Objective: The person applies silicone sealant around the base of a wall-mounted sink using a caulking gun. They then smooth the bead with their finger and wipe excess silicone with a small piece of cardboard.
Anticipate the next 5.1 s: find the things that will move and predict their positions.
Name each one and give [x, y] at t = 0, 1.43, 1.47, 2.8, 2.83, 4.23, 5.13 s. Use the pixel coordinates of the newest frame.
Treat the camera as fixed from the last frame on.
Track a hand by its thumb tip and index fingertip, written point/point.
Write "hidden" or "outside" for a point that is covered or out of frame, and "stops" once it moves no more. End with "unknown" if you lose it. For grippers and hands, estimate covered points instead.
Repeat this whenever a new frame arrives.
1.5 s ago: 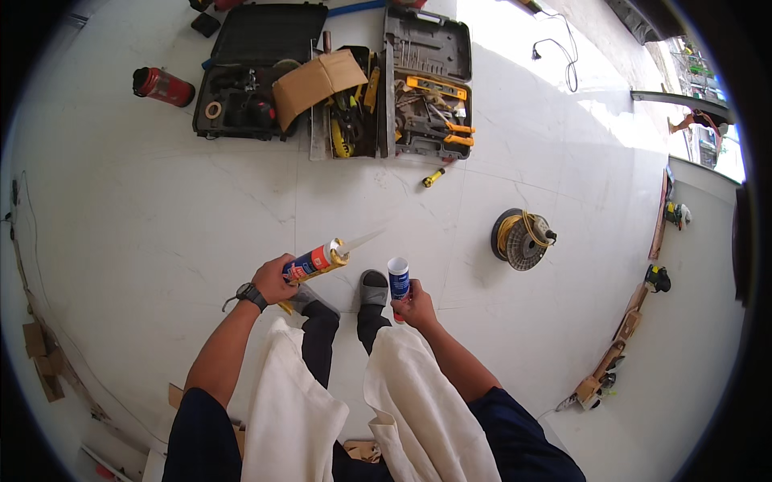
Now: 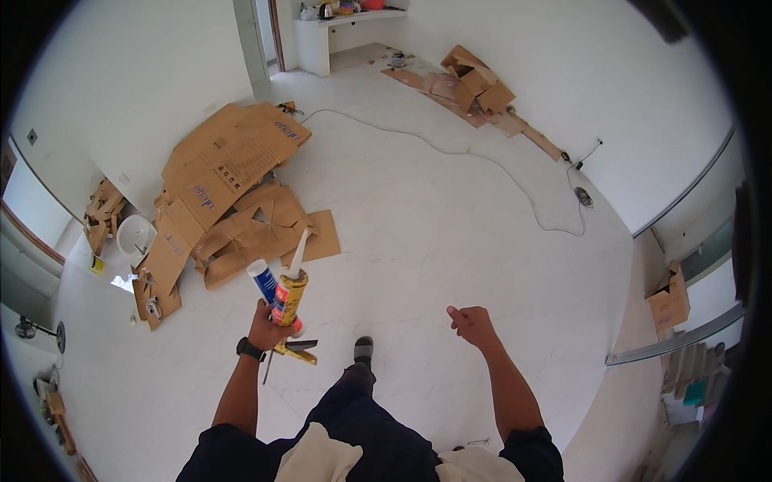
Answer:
yellow caulking gun with sealant cartridge: [286, 307] [313, 206] [310, 203] hidden hidden hidden [327, 123]
spare blue and red sealant tube: [270, 290] [305, 211] [304, 208] hidden hidden hidden [318, 127]
large flattened cardboard box with blue logo: [229, 169] [229, 169] [229, 169] [247, 153] [246, 153] [249, 140] [249, 140]
left hand: [294, 330]/[289, 310] [328, 205]/[322, 214] [326, 202]/[320, 211] [289, 122]/[285, 130] [288, 123]/[284, 131] [282, 110]/[277, 117] [336, 113]/[335, 119]
right hand: [447, 312]/[454, 327] [378, 121]/[384, 132] [370, 120]/[376, 132] [280, 125]/[285, 129] [280, 126]/[286, 129] [265, 120]/[266, 122] [302, 117]/[308, 117]

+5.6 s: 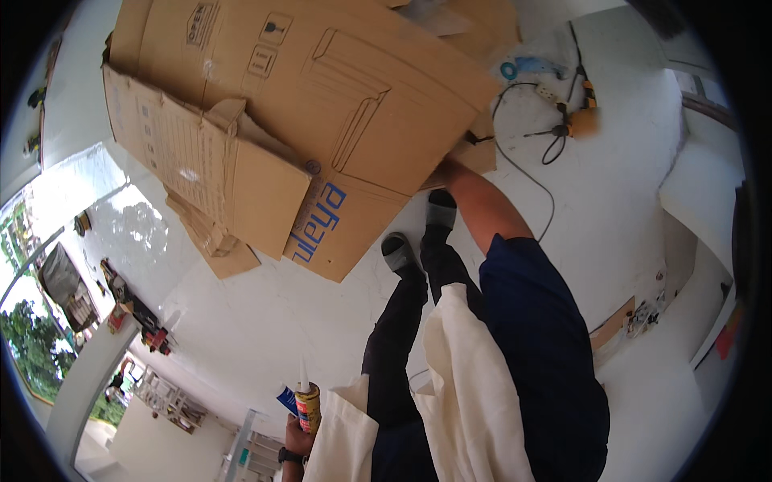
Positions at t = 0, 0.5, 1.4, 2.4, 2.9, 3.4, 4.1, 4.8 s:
yellow caulking gun with sealant cartridge: [309, 412] [320, 382] [417, 200] [439, 213] [453, 204] [426, 186] [472, 242] [679, 194]
spare blue and red sealant tube: [289, 401] [297, 367] [450, 248] [456, 214] [450, 192] [433, 191] [475, 221] [687, 183]
small triangular cardboard scrap: hidden hidden hidden [477, 188] [464, 189] [453, 190] [514, 307] [645, 389]
plain creased cardboard sheet: [473, 147] [489, 171] [489, 142] [492, 126] [476, 110] stops
left hand: [324, 425]/[317, 415] [331, 407]/[322, 380] [441, 261]/[446, 211] [450, 255]/[455, 216] [454, 240]/[458, 212] [432, 218]/[435, 189] [472, 270]/[473, 243] [655, 244]/[661, 202]
right hand: [428, 153]/[418, 138] [489, 203]/[485, 200] [469, 216]/[467, 215] [487, 215]/[480, 207] [450, 189]/[449, 186] [456, 192]/[453, 190] [521, 296]/[516, 295] [656, 391]/[645, 387]

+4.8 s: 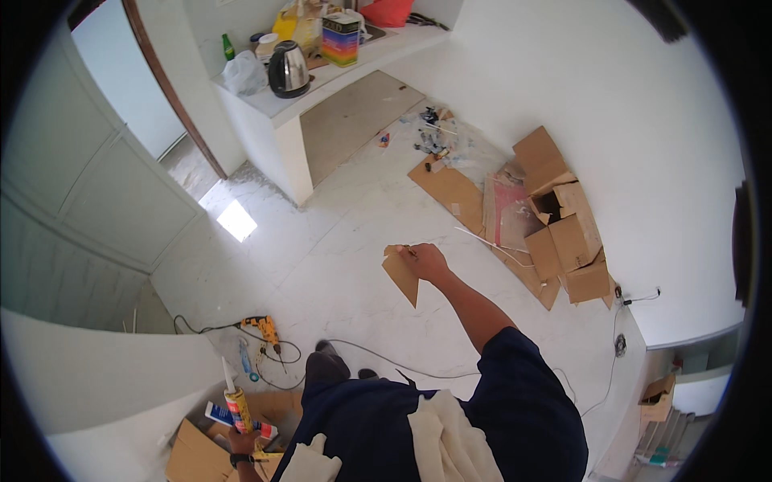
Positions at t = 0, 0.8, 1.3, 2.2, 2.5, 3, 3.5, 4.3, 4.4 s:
yellow caulking gun with sealant cartridge: [240, 413] [195, 354] [237, 345] [213, 285] [177, 275] [150, 293] [101, 294] [113, 284] [113, 284]
spare blue and red sealant tube: [234, 421] [199, 381] [243, 366] [228, 284] [195, 268] [166, 278] [101, 268] [125, 256] [127, 257]
small triangular cardboard scrap: [402, 274] [248, 192] [171, 189] [90, 288] [87, 312] [89, 349] [119, 364] [102, 380] [106, 379]
left hand: [258, 432]/[248, 423] [219, 344]/[217, 347] [245, 340]/[251, 349] [210, 266]/[224, 270] [172, 262]/[185, 263] [141, 285]/[152, 285] [108, 313]/[118, 313] [99, 277]/[108, 268] [100, 279]/[109, 269]
right hand: [400, 253]/[408, 261] [236, 160]/[245, 171] [149, 170]/[159, 176] [70, 283]/[77, 279] [70, 310]/[75, 308] [76, 349]/[79, 345] [106, 372]/[108, 366] [99, 393]/[99, 390] [100, 388]/[99, 384]

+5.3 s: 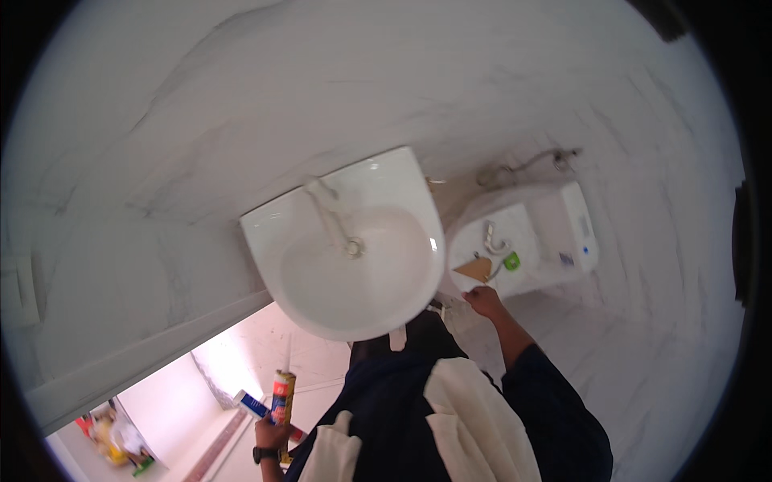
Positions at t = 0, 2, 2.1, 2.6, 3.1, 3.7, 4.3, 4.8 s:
yellow caulking gun with sealant cartridge: [281, 404] [533, 171] [555, 180] [558, 221] [535, 203] [519, 195] [521, 193] [465, 177]
spare blue and red sealant tube: [261, 411] [521, 259] stops
left hand: [292, 426]/[281, 420] [554, 190]/[534, 179] [577, 204]/[555, 187] [594, 210]/[570, 222] [440, 134]/[467, 150] [418, 150]/[440, 158] [405, 174]/[433, 166] [387, 171]/[397, 169]
right hand: [462, 296]/[471, 300] [525, 289]/[536, 274] [532, 304]/[543, 288] [525, 326]/[562, 305] [594, 291]/[579, 277] [614, 247]/[579, 232] [595, 241]/[584, 215] [534, 208]/[528, 193]

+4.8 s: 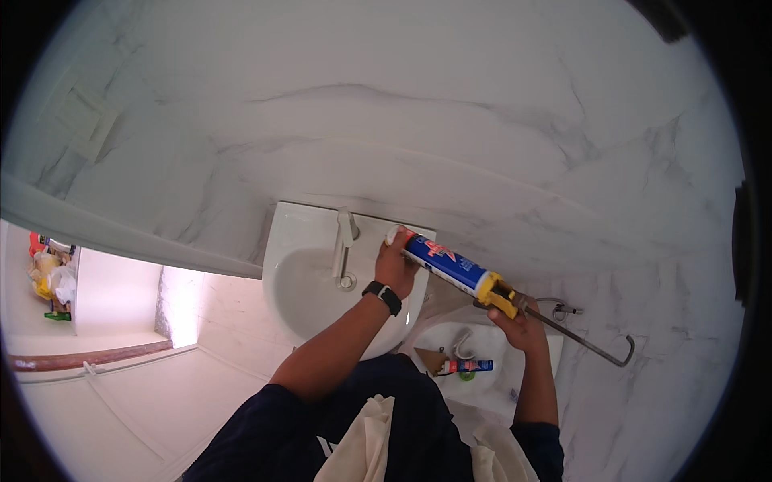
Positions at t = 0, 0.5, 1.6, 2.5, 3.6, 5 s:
left hand: [397, 228]/[406, 231] [389, 232]/[402, 231] [407, 227]/[419, 236] stops
right hand: [487, 314]/[492, 302] [486, 303]/[491, 286] [489, 312]/[505, 301] [501, 310]/[514, 301] [494, 309]/[509, 295] [500, 313]/[512, 303]

